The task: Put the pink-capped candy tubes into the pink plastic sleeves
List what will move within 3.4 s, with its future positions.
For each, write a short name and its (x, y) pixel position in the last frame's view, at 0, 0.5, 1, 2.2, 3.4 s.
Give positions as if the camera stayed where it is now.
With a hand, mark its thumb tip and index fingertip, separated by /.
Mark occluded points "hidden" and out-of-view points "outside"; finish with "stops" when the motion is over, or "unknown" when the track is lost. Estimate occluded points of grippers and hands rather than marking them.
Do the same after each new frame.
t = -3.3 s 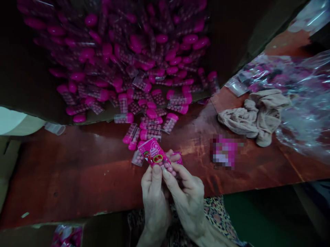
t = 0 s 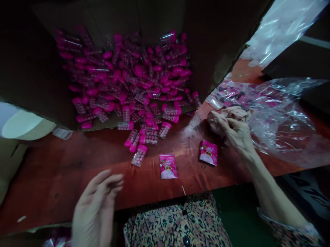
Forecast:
pink plastic sleeve: (168, 167) (168, 167) (168, 167) (164, 164) (117, 173)

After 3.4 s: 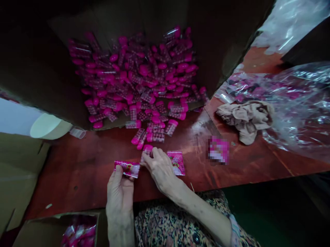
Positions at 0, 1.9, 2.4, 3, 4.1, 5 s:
pink plastic sleeve: (127, 169) (142, 155) (145, 152) (147, 149) (145, 152) (140, 154)
pink-capped candy tube: (147, 151) (156, 170) (158, 166) (159, 165) (157, 165) (153, 165)
left hand: (121, 162)/(122, 163) (148, 158)/(143, 152) (148, 155)/(151, 157) (154, 156)/(155, 156) (149, 158)/(151, 158) (145, 160)/(149, 163)
right hand: (144, 161)/(144, 158) (155, 174)/(149, 166) (154, 171)/(155, 160) (156, 167)/(155, 159) (156, 169)/(156, 159) (154, 169)/(153, 171)

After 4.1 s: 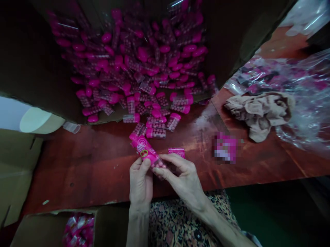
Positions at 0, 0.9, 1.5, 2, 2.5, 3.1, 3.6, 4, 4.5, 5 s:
pink plastic sleeve: (144, 149) (138, 151) (136, 152) (137, 154) (133, 156) (133, 159) (136, 155) (140, 158) (150, 158) (147, 158)
pink-capped candy tube: (157, 165) (153, 164) (151, 166) (150, 167) (149, 166) (151, 168) (153, 164) (156, 167) (160, 166) (156, 164)
left hand: (148, 157)/(150, 157) (144, 160)/(149, 162) (142, 158)/(146, 157) (133, 160)/(150, 157) (133, 163)/(140, 155) (137, 166)/(145, 160) (143, 155)/(148, 150) (138, 162)/(151, 151) (159, 166)/(166, 162) (152, 163)/(164, 160)
right hand: (155, 170)/(156, 158) (154, 170)/(152, 171) (151, 172)/(149, 173) (153, 175)/(149, 175) (154, 173)/(150, 174) (157, 174)/(150, 173) (154, 170)/(153, 169) (157, 168)/(157, 179) (162, 170)/(159, 178) (155, 170)/(153, 181)

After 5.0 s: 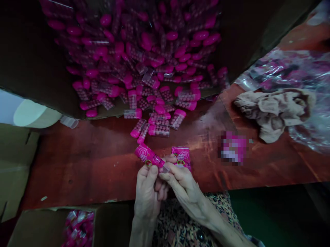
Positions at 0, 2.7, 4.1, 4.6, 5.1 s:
pink plastic sleeve: (181, 156) (181, 156) (176, 158) (165, 161) (143, 157)
beige cloth: (274, 111) (254, 112) (259, 113) stops
left hand: (156, 163)/(168, 161) (256, 105)/(245, 108) (185, 160)/(178, 154) (168, 157)/(164, 155) (140, 151)/(138, 150)
right hand: (159, 171)/(157, 182) (275, 104)/(268, 97) (185, 164)/(182, 169) (177, 162)/(172, 169) (173, 128)/(172, 121)

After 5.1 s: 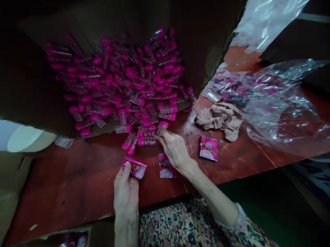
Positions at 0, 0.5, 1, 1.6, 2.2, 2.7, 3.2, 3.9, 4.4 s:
pink plastic sleeve: (134, 167) (131, 165) (133, 160) (137, 159) (141, 152) (144, 150) (146, 149) (145, 149) (149, 151)
pink-capped candy tube: (161, 128) (168, 135) (165, 144) (153, 172) (153, 168) (156, 166) (158, 163) stops
left hand: (130, 162)/(128, 160) (124, 160)/(123, 157) (126, 158)/(126, 154) (132, 154)/(136, 153) (144, 155)/(143, 153) (146, 156)/(147, 153) (152, 156)/(146, 150) (151, 157)/(155, 155) (156, 158)/(160, 155)
right hand: (156, 138)/(156, 132) (168, 137)/(169, 128) (164, 151)/(168, 135) (152, 178)/(148, 167) (155, 175)/(150, 158) (157, 169)/(151, 154) (157, 167)/(153, 158) (158, 165)/(154, 170) (161, 166)/(158, 169)

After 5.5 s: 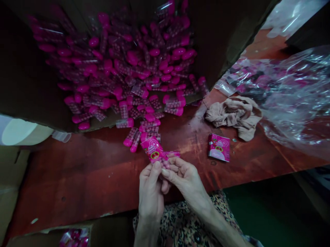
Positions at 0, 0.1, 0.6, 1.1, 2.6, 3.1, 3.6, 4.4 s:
pink plastic sleeve: (154, 150) (152, 149) (153, 153) (152, 157) (151, 158) hidden hidden hidden
pink-capped candy tube: (163, 165) (160, 168) (163, 165) (163, 165) (155, 162) hidden hidden hidden
pink plastic sleeve: (174, 155) (174, 155) (174, 155) (174, 155) (174, 155) (174, 155) (174, 155) (163, 177)
left hand: (158, 161)/(164, 167) (154, 161)/(160, 167) (160, 165)/(164, 167) (164, 168)/(174, 165) (149, 157)/(146, 150) unknown
right hand: (160, 172)/(163, 168) (159, 177)/(163, 167) (161, 175)/(169, 172) (160, 173)/(170, 179) (156, 170)/(157, 176) (228, 114)/(228, 109) (178, 163)/(178, 157) (165, 184)/(170, 157)

